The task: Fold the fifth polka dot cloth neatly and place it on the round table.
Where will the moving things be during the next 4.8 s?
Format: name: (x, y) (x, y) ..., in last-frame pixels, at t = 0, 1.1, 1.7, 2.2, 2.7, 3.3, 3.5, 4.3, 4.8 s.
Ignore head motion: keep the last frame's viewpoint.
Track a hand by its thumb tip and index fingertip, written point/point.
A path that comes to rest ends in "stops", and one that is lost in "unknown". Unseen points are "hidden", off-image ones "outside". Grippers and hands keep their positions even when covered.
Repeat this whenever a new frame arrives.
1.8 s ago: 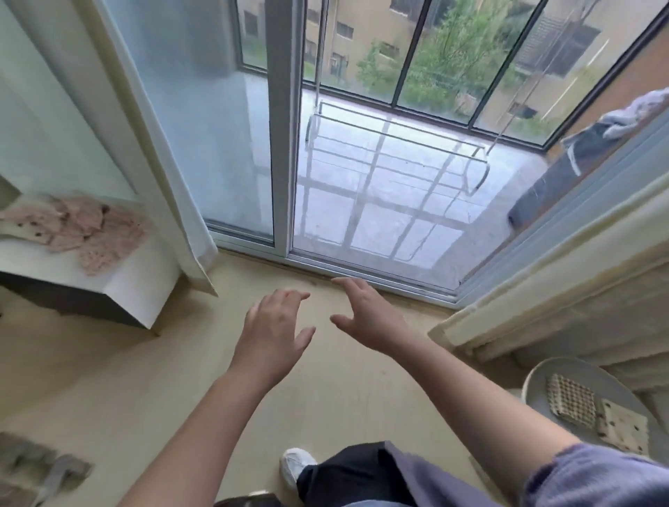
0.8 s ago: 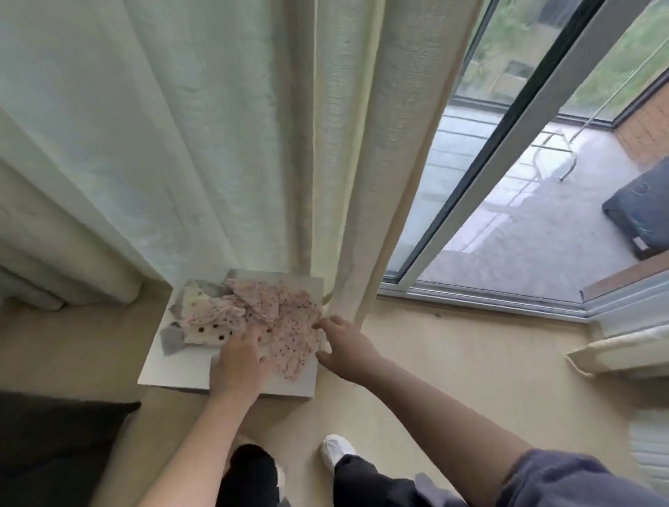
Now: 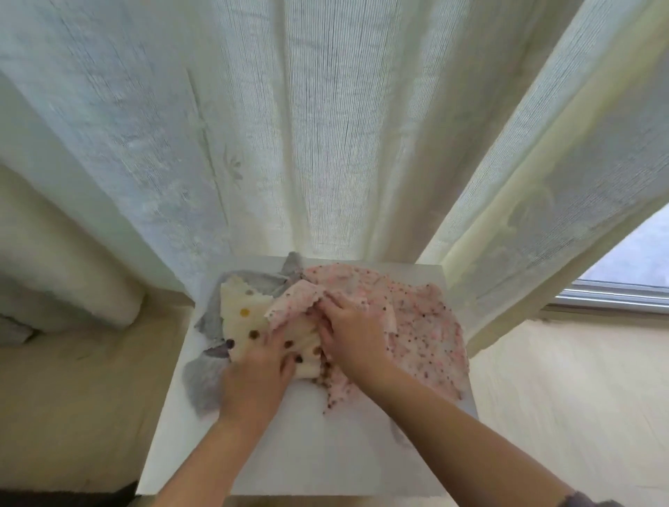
cream polka dot cloth: (261, 329) hidden (338, 350) (395, 383) (369, 395) (341, 402) (348, 404) (360, 437) (318, 473)
pink speckled cloth: (324, 298) (339, 502) stops
right hand: (314, 317)/(311, 305) (336, 330)/(323, 327) (404, 354)/(402, 351) (416, 340)/(413, 335) (420, 371)/(417, 386) (377, 402)/(368, 384) (395, 382)/(386, 373) (467, 410)/(448, 452) (417, 405)/(389, 377)

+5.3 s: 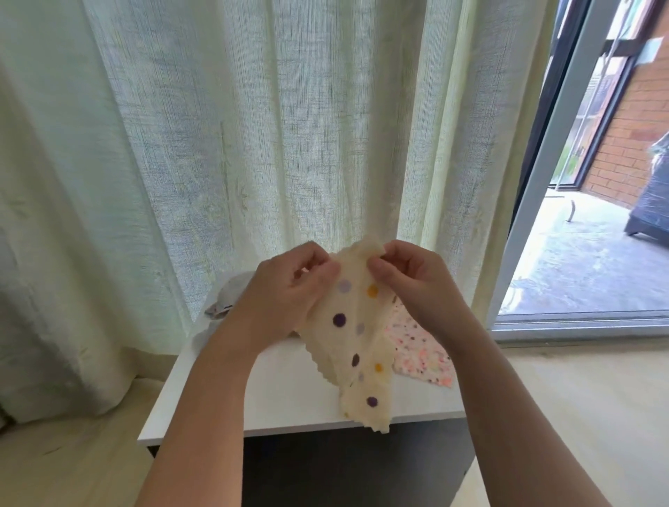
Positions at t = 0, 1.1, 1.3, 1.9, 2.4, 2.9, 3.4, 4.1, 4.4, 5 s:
cream polka dot cloth: (355, 329) (330, 315) (333, 307) (380, 321) (331, 334) (339, 320) (347, 347) (331, 373) (327, 368) (321, 391)
left hand: (339, 264)/(336, 278) (322, 242)/(323, 240) (314, 239)/(315, 236) (326, 267)/(334, 276) (319, 271)/(325, 274) (333, 279)/(330, 275) (326, 290)/(347, 286) (292, 287)/(300, 302) (259, 314)/(270, 317) (264, 367)/(276, 345)
right hand: (368, 260)/(364, 268) (375, 259)/(381, 259) (383, 251)/(396, 251) (398, 231)/(386, 242) (374, 269)/(355, 291) (374, 285)/(370, 276) (366, 281)/(354, 297) (363, 364)/(355, 362) (395, 359)/(382, 355) (381, 375)/(374, 358)

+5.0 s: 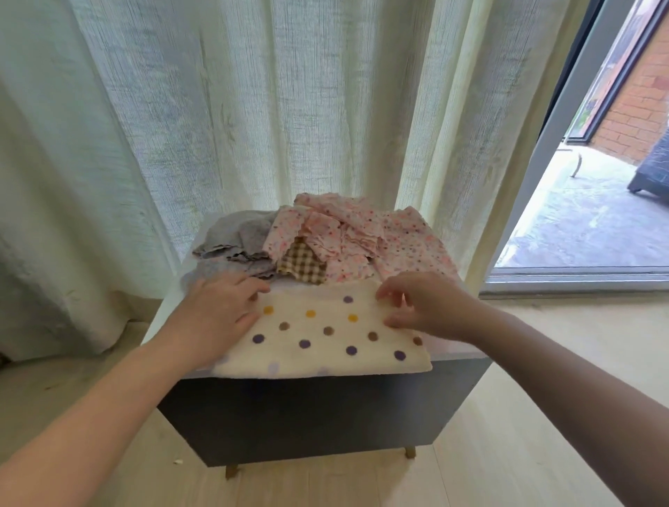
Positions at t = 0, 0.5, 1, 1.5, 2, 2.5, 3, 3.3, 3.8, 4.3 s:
cream polka dot cloth: (319, 332) (320, 334) (324, 337) (317, 348) (316, 329) (319, 325) (307, 326) (308, 328) (315, 329) (316, 324)
left hand: (258, 308)/(270, 287) (259, 307)/(282, 300) (267, 316)/(259, 310) (226, 396)/(211, 385) (238, 301)/(238, 312) (228, 299)/(230, 274) (273, 333)/(259, 280) (271, 376)/(251, 331) (232, 380)/(231, 368) (244, 303)/(235, 301)
right hand: (381, 318)/(374, 302) (381, 312)/(378, 309) (382, 310)/(383, 315) (401, 333)/(398, 341) (373, 280)/(375, 287) (375, 281)/(373, 264) (318, 357)/(330, 292) (317, 382)/(313, 309) (308, 384)/(299, 313) (294, 387)/(282, 314)

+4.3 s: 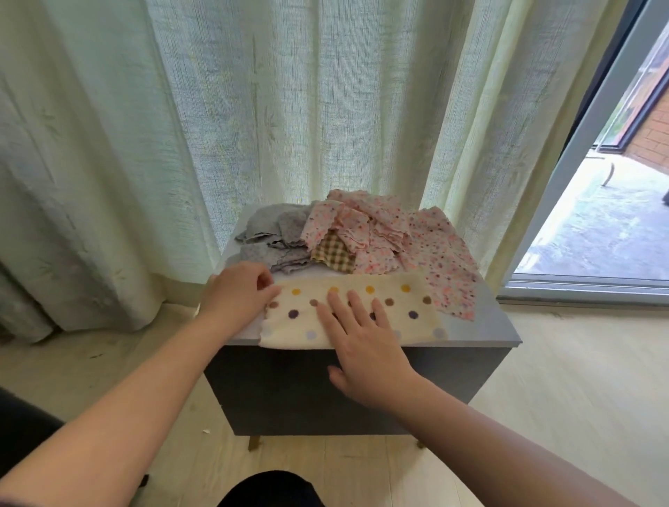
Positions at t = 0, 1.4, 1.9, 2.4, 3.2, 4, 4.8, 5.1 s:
cream polka dot cloth: (345, 306) (404, 344) (403, 332) (388, 356) (381, 368) (386, 367) (371, 363) (375, 354)
left hand: (282, 284)/(273, 282) (374, 298)/(380, 308) (358, 305)/(357, 303) (375, 359)/(376, 330) (365, 329)/(370, 326) (361, 346)/(369, 342) (354, 340)/(331, 340) (349, 340)/(333, 336)
right hand: (324, 360)/(316, 295) (418, 290)/(396, 294) (427, 313)/(441, 308) (407, 329)/(383, 286) (397, 328)/(395, 307) (397, 331)/(397, 328) (402, 336)/(400, 332) (409, 329)/(409, 324)

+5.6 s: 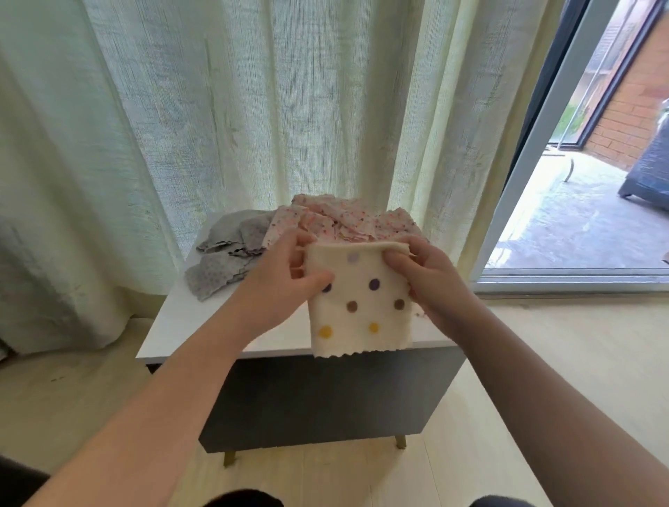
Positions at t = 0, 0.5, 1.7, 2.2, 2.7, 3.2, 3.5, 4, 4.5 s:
cream polka dot cloth: (359, 298) (387, 186) hidden hidden hidden outside outside outside outside
left hand: (330, 272)/(322, 250) (370, 162)/(358, 191) unknown
right hand: (384, 254)/(378, 253) (419, 157)/(413, 171) unknown

